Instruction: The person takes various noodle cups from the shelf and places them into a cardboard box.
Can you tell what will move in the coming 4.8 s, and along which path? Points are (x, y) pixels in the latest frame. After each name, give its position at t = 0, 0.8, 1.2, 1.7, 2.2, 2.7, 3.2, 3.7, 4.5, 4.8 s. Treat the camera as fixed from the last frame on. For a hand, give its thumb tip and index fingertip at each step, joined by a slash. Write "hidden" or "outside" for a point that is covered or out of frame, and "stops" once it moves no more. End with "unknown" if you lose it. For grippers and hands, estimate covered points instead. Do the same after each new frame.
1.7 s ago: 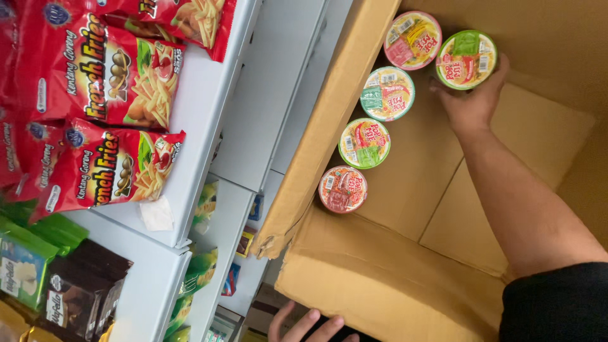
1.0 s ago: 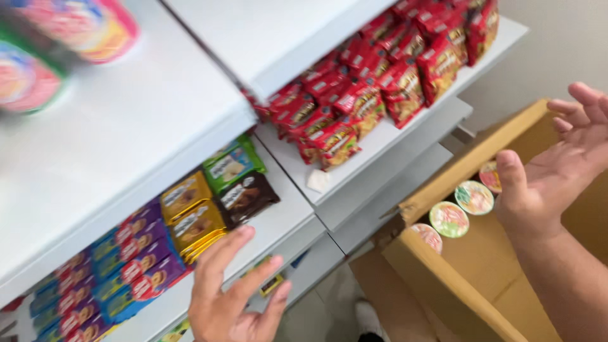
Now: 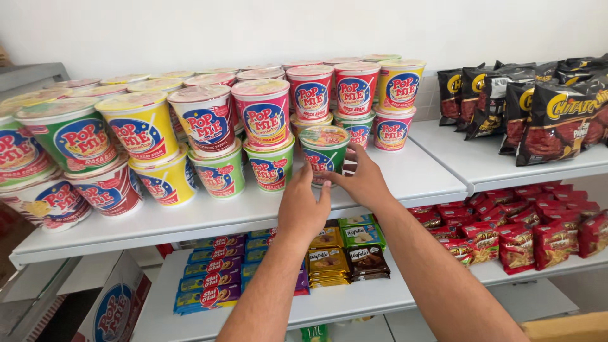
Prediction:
dark green Pop Mie noodle cup: (324, 154) (315, 145) (314, 146) (393, 191) (607, 291) outside outside outside outside outside
left hand: (327, 181)/(307, 161) (308, 150)/(281, 127) (307, 151)/(280, 128) (382, 218)/(359, 180) outside outside outside outside outside outside
right hand: (322, 177)/(347, 143) (331, 154)/(332, 129) (331, 154)/(330, 131) (391, 211)/(404, 164) (587, 316)/outside outside outside outside outside outside

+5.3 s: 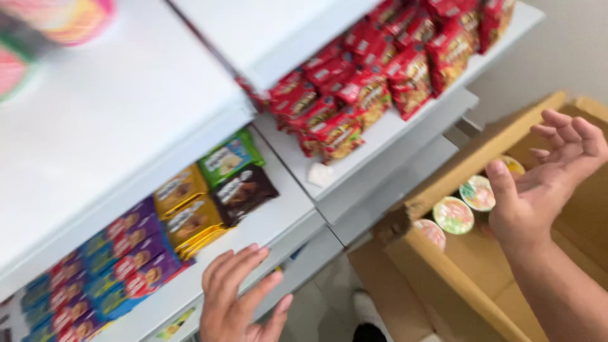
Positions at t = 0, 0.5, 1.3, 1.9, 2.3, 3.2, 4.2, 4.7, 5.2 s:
pink Pop Mie noodle cup: hidden hidden hidden hidden hidden (501, 127) (542, 159) (528, 162) (525, 161)
right hand: (498, 157)/(573, 124) outside outside outside outside (454, 172)/(523, 95) (508, 173)/(558, 163) (495, 176)/(544, 165) (498, 176)/(540, 166)

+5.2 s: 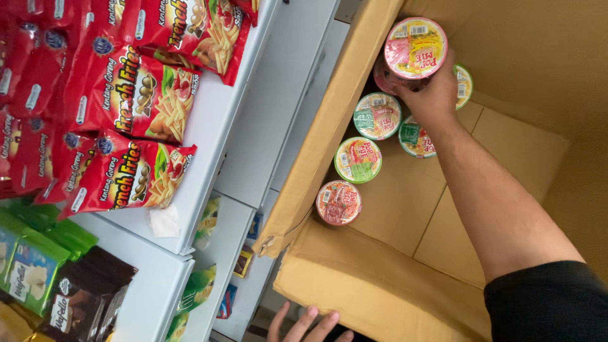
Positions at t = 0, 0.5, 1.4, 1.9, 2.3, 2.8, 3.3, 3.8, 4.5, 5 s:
light green Pop Mie noodle cup: hidden hidden hidden hidden hidden hidden hidden hidden (428, 77) (405, 96)
left hand: (349, 338)/(350, 325) outside unknown
right hand: (392, 84)/(434, 47) (426, 53)/(501, 1) unknown

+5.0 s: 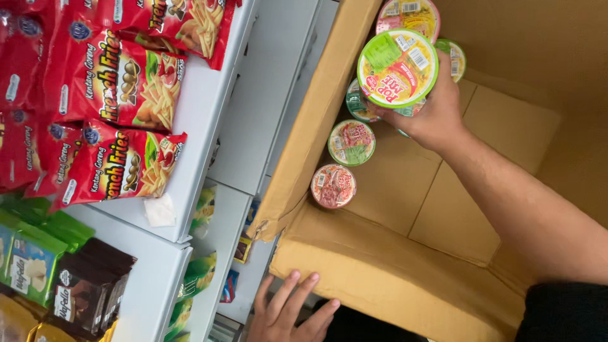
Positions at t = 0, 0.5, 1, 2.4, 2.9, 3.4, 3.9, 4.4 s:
light green Pop Mie noodle cup: (395, 73) (381, 90) stops
right hand: (375, 110)/(418, 54) (365, 120)/(405, 70) (360, 117)/(400, 73) unknown

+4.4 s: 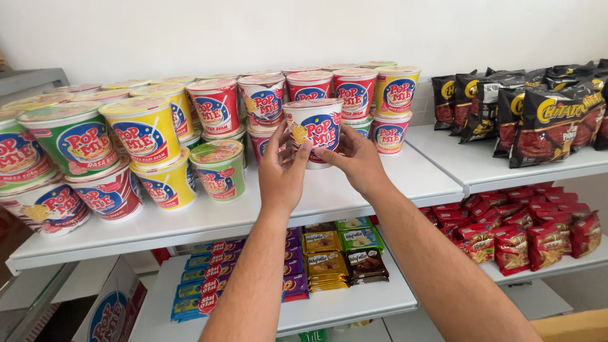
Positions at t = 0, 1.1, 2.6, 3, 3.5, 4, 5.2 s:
white and maroon Pop Mie noodle cup: (313, 132) (531, 265) outside outside outside stops
light green Pop Mie noodle cup: (219, 170) (219, 170) (219, 170) (219, 170) (219, 170) (219, 170) (258, 164)
left hand: (310, 138)/(285, 120) outside/(470, 317) outside outside outside (367, 259)/(362, 248) (246, 185)/(230, 166)
right hand: (311, 152)/(326, 122) (534, 286)/(560, 243) outside outside outside (518, 266)/(553, 246) (256, 187)/(281, 150)

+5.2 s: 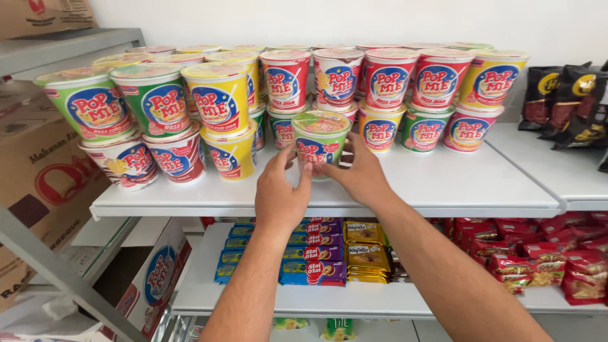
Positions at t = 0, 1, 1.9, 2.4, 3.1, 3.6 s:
light green Pop Mie noodle cup: (320, 143) (382, 120) outside outside outside outside
left hand: (308, 164)/(292, 143) (380, 127)/(354, 108) (541, 338)/(538, 313) outside outside outside
right hand: (316, 168)/(344, 132) (387, 141)/(399, 106) outside outside outside outside

